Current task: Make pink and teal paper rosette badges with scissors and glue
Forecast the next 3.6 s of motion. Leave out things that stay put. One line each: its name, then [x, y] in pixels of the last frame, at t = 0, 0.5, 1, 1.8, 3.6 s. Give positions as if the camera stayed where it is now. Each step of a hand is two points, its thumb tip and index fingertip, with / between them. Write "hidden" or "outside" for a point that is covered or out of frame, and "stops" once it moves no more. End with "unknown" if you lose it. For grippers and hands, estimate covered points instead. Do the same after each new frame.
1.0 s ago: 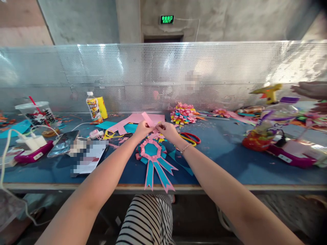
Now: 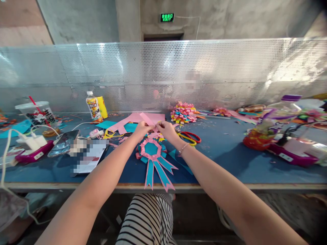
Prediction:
pink paper strip: [148, 120] [148, 120] [145, 119] [156, 126] [140, 121]
left hand: [156, 127]/[156, 126] [156, 129]/[156, 128] [153, 125]/[152, 125] [154, 125]/[157, 122] [143, 123]/[140, 121]
right hand: [157, 125]/[156, 128] [157, 126]/[156, 128] [166, 127]/[164, 128] [160, 124]/[154, 123] unknown

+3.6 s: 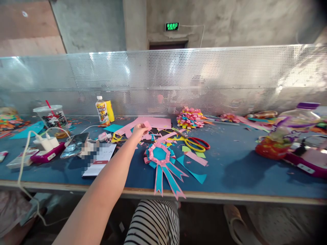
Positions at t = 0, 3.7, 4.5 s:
pink paper strip: [147, 125] [148, 124] [154, 127]
left hand: [150, 128]/[146, 125] [151, 126]/[148, 126] [155, 128]/[153, 129]

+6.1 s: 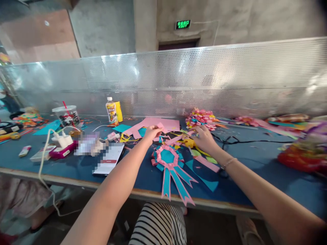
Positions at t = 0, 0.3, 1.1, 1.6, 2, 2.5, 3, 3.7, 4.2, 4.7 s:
pink paper strip: [160, 127] [166, 128] [174, 130] [173, 132] [172, 132] [173, 131] [174, 131] [173, 130] [162, 126] [159, 125]
yellow hot glue gun: [191, 134] [208, 146] [208, 146] [208, 146] [208, 146] [208, 146] [208, 146] [208, 146] [193, 143] [191, 126]
left hand: [164, 129]/[161, 129] [168, 130]/[165, 130] [171, 136]/[170, 133] [170, 131]/[169, 133] [169, 132]/[169, 133] [171, 134]/[170, 133] [172, 134]/[171, 133] [173, 134]/[171, 132] [163, 129]/[162, 128] [162, 129]/[158, 129]
right hand: [193, 136]/[189, 131] [172, 129]/[171, 128] [174, 128]/[176, 133] [172, 131]/[174, 135] [172, 130]/[176, 135] [173, 130]/[176, 131] [173, 130]/[176, 131] [174, 133]/[179, 127] [195, 152]/[192, 145] [187, 130]/[183, 127]

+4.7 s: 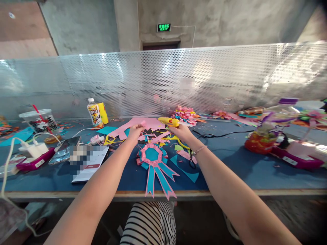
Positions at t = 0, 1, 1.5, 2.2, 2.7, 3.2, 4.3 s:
pink paper strip: [143, 124] [146, 124] [146, 124] [142, 123] [144, 125] [145, 125] [158, 132]
yellow hot glue gun: [170, 122] [165, 128] [166, 127] [167, 125] [171, 125] [179, 132] [191, 138]
left hand: [146, 127]/[143, 127] [148, 128]/[145, 127] [147, 127]/[144, 127] [146, 126]/[142, 126] [146, 127]/[143, 127] [148, 128]/[144, 128] [157, 136]/[157, 136]
right hand: [169, 127]/[166, 124] [162, 132]/[161, 130] [163, 131]/[164, 130] [170, 130]/[169, 121] [178, 130]/[174, 124] [183, 135]/[183, 130] [162, 135]/[156, 130]

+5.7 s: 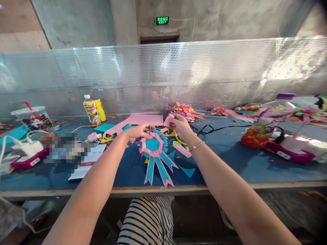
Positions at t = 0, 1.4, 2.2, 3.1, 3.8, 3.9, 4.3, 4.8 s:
pink paper strip: [169, 120] [158, 130] [161, 124] [159, 125] stops
pink and teal paper rosette: [152, 144] [139, 114] [141, 111] [147, 113] [148, 112] [149, 111] [152, 110] [153, 110]
left hand: [151, 139]/[155, 130] [136, 116]/[133, 111] [139, 116]/[133, 112] [144, 117]/[138, 115] [145, 116]/[139, 114] [145, 116]/[139, 115] [149, 115]/[143, 114] [150, 115]/[144, 116]
right hand: [168, 119]/[170, 118] [158, 131]/[161, 128] [161, 127]/[166, 125] [156, 128]/[162, 127] [154, 129]/[158, 128] [154, 129]/[156, 128] [153, 125]/[156, 125] [151, 125]/[154, 127]

